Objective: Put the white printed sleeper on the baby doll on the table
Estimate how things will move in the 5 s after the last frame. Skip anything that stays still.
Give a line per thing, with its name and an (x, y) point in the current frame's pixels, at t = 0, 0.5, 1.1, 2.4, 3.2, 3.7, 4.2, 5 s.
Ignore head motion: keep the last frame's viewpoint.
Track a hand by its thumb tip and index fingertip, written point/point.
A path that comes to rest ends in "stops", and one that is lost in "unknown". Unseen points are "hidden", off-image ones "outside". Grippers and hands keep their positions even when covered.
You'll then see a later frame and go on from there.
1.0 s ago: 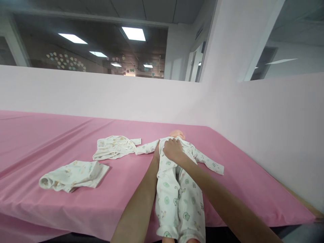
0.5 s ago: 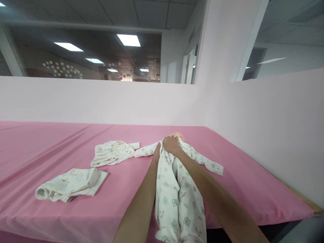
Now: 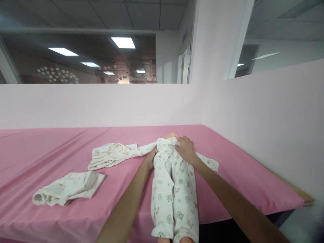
left hand: (161, 143)/(166, 146) (159, 146)/(156, 151) (158, 152)/(157, 154) (151, 161)/(153, 159) (169, 163)/(168, 166) (166, 169)/(167, 171) (168, 140)/(171, 139) (168, 141)/(171, 142)
right hand: (178, 144)/(178, 142) (187, 149)/(186, 147) (187, 152)/(186, 147) (195, 168)/(193, 171) (175, 162)/(175, 168) (171, 142)/(172, 143) (175, 139)/(174, 140) (172, 139)/(172, 143)

